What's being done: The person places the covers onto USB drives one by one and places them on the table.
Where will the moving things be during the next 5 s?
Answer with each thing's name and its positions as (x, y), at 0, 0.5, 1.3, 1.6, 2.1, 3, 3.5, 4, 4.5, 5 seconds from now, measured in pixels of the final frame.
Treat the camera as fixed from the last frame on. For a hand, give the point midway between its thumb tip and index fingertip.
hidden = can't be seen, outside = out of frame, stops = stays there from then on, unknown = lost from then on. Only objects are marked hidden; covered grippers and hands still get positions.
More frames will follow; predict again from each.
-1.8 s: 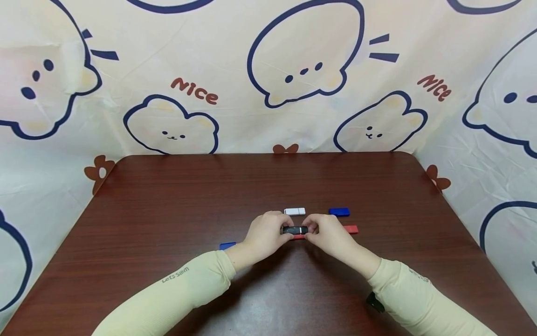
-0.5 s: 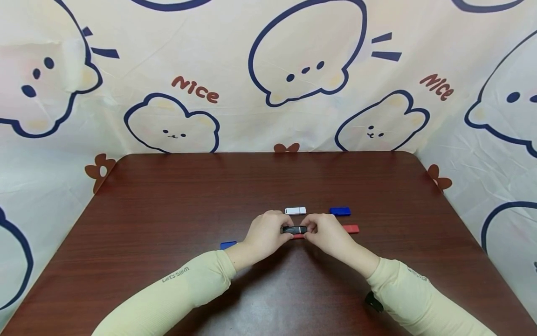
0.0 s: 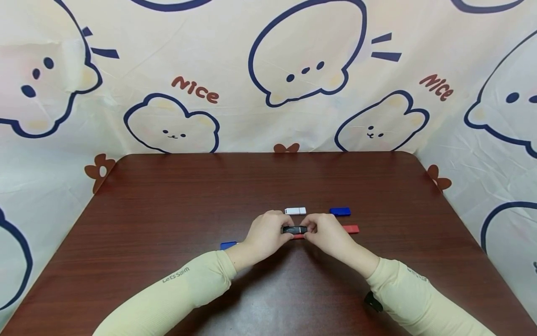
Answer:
black USB drive: (292, 230) (291, 229) (289, 229) (289, 229) (281, 227) (258, 219) (251, 217) (243, 215) (240, 214) (238, 214)
black USB cap: (304, 230) (303, 229) (301, 228) (300, 229) (293, 225) (270, 217) (262, 215) (254, 213) (249, 213) (247, 213)
left hand: (288, 233) (288, 233) (286, 233) (286, 233) (276, 230) (252, 223) (244, 219) (237, 216) stops
right hand: (297, 233) (297, 232) (291, 232) (291, 232) (284, 228) (262, 219) (256, 217) (249, 214) (245, 215) (245, 218)

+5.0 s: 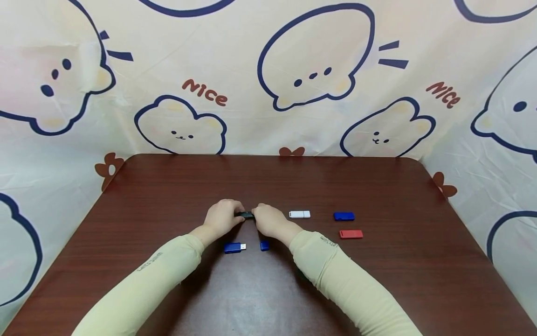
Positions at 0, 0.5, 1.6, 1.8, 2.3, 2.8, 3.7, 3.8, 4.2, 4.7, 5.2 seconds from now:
blue USB drive: (234, 247) (234, 247) (234, 247) (237, 246) (236, 246) (236, 248) (256, 234) (258, 232) (267, 230) (278, 230) (282, 229)
blue USB cap: (264, 246) (264, 246) (264, 246) (264, 246) (263, 244) (263, 246) (287, 230) (290, 229) (298, 228) stops
left hand: (239, 217) (238, 217) (231, 234) (230, 244) (230, 248) (230, 249) (251, 237) (254, 235) (261, 232) (273, 232) (277, 231)
right hand: (250, 219) (249, 219) (258, 230) (258, 239) (258, 247) (258, 248) (280, 233) (282, 232) (290, 230) (296, 228) (296, 228)

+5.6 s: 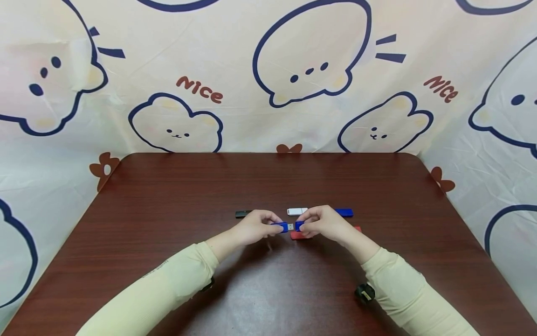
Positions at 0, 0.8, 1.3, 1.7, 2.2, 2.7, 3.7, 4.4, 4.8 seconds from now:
right hand: (293, 226) (289, 227) (288, 230) (288, 229) (288, 229) (288, 229) (287, 230) (284, 230) (281, 229)

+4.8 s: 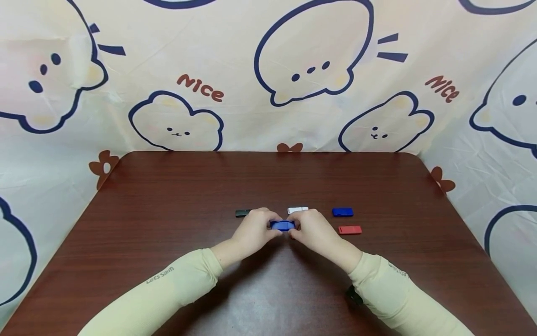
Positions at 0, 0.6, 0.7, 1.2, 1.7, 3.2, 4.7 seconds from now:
blue USB drive: (281, 226) (267, 226) (265, 226) (255, 230) (250, 231) (243, 236) hidden
blue USB cap: (292, 225) (278, 226) (276, 225) (266, 230) (260, 231) (251, 236) hidden
left hand: (276, 228) (262, 229) (259, 230) (248, 234) (244, 235) (236, 240) unknown
right hand: (282, 228) (269, 228) (267, 229) (260, 234) (256, 234) (250, 237) unknown

